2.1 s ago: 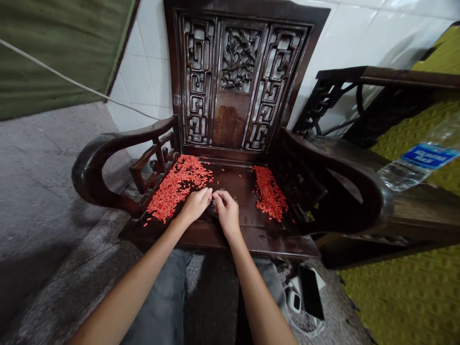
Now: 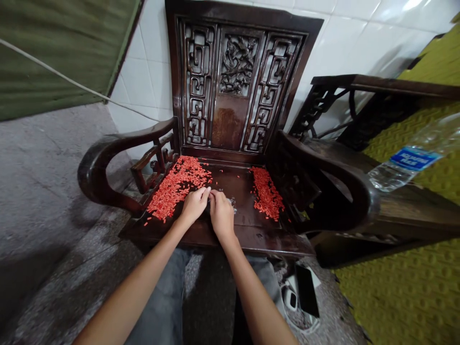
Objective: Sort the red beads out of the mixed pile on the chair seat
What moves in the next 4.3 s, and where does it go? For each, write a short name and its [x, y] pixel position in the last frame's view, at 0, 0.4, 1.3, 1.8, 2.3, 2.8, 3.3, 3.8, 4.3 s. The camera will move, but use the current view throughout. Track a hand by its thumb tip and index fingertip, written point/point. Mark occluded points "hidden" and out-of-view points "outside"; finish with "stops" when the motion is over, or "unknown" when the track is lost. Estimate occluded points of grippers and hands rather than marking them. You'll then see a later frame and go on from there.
small red bead: hidden hidden hidden hidden hidden hidden [192, 185] [208, 185] [216, 183]
left hand: [210, 190]/[208, 199] [207, 188]/[207, 198] [190, 190]/[187, 188] [187, 192]/[187, 192] [192, 187]/[196, 185] [191, 186]/[192, 183] [194, 186]/[194, 184] [209, 184]/[212, 187] [216, 183]/[218, 186]
right hand: [213, 196]/[210, 193] [212, 200]/[209, 191] [229, 195]/[232, 187] [218, 200]/[229, 189] [217, 198]/[224, 193] [218, 197]/[222, 195] [219, 199]/[219, 200] [224, 192]/[220, 195] [225, 186]/[221, 191]

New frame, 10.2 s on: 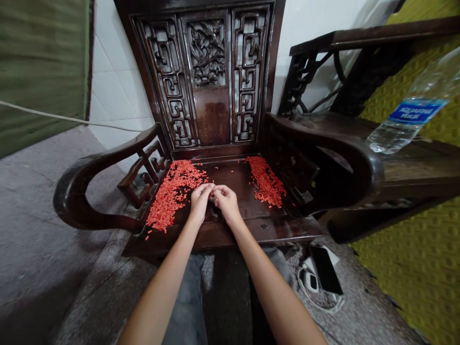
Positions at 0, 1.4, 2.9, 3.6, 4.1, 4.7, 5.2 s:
right hand: [214, 190]/[213, 191] [219, 187]/[215, 186] stops

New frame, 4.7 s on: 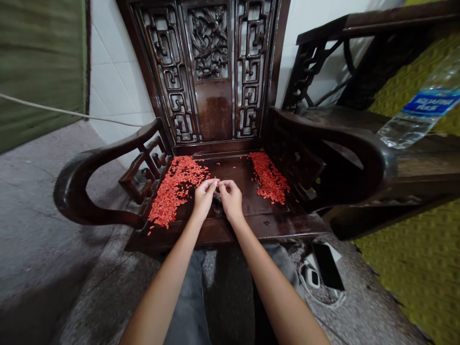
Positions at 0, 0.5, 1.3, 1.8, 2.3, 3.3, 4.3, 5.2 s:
left hand: [218, 182]/[219, 181] [217, 181]/[220, 182] [219, 183]/[220, 183] [218, 183]/[220, 181] [217, 181]/[220, 183] [213, 179]/[213, 190] [201, 190]/[200, 185] [198, 192]/[198, 184]
right hand: [221, 183]/[218, 185] [221, 181]/[219, 184] [222, 181]/[221, 185] [222, 181]/[220, 187] [219, 181]/[219, 187] [216, 183]/[214, 184] [229, 185]/[233, 177] [226, 188]/[221, 180]

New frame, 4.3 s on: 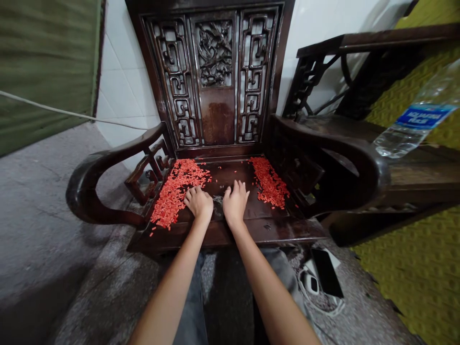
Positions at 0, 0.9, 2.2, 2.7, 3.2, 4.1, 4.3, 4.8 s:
left hand: [203, 193]/[202, 188] [200, 195]/[200, 187] [211, 213]/[215, 201] [213, 209]/[203, 197] [196, 204]/[192, 196] [190, 208]/[190, 203] [191, 205]/[191, 201] [192, 201]/[193, 197]
right hand: [230, 189]/[234, 181] [228, 192]/[223, 184] [210, 212]/[217, 197] [226, 210]/[234, 188] [265, 225]/[261, 206] [230, 197]/[236, 192] [222, 204]/[228, 191] [221, 206]/[226, 192]

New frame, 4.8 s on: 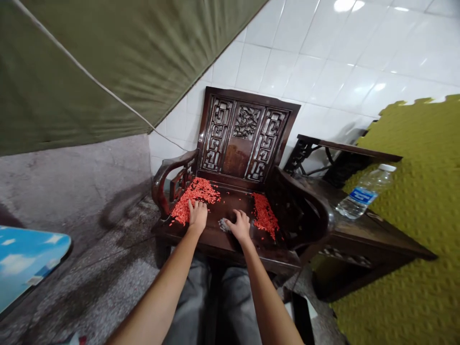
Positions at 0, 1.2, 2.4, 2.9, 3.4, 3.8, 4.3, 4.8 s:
left hand: [206, 209]/[207, 207] [224, 209]/[225, 208] [224, 207]/[225, 211] [224, 207]/[222, 207] [222, 208]/[224, 207] [224, 213]/[227, 212] [239, 227]/[243, 225] [239, 221]/[240, 222]
right hand: [226, 220]/[232, 211] [232, 210]/[230, 212] [228, 212]/[225, 214] [227, 215]/[225, 214] [231, 212]/[228, 213] [255, 215]/[250, 211] [261, 218]/[257, 214] [255, 215]/[250, 212]

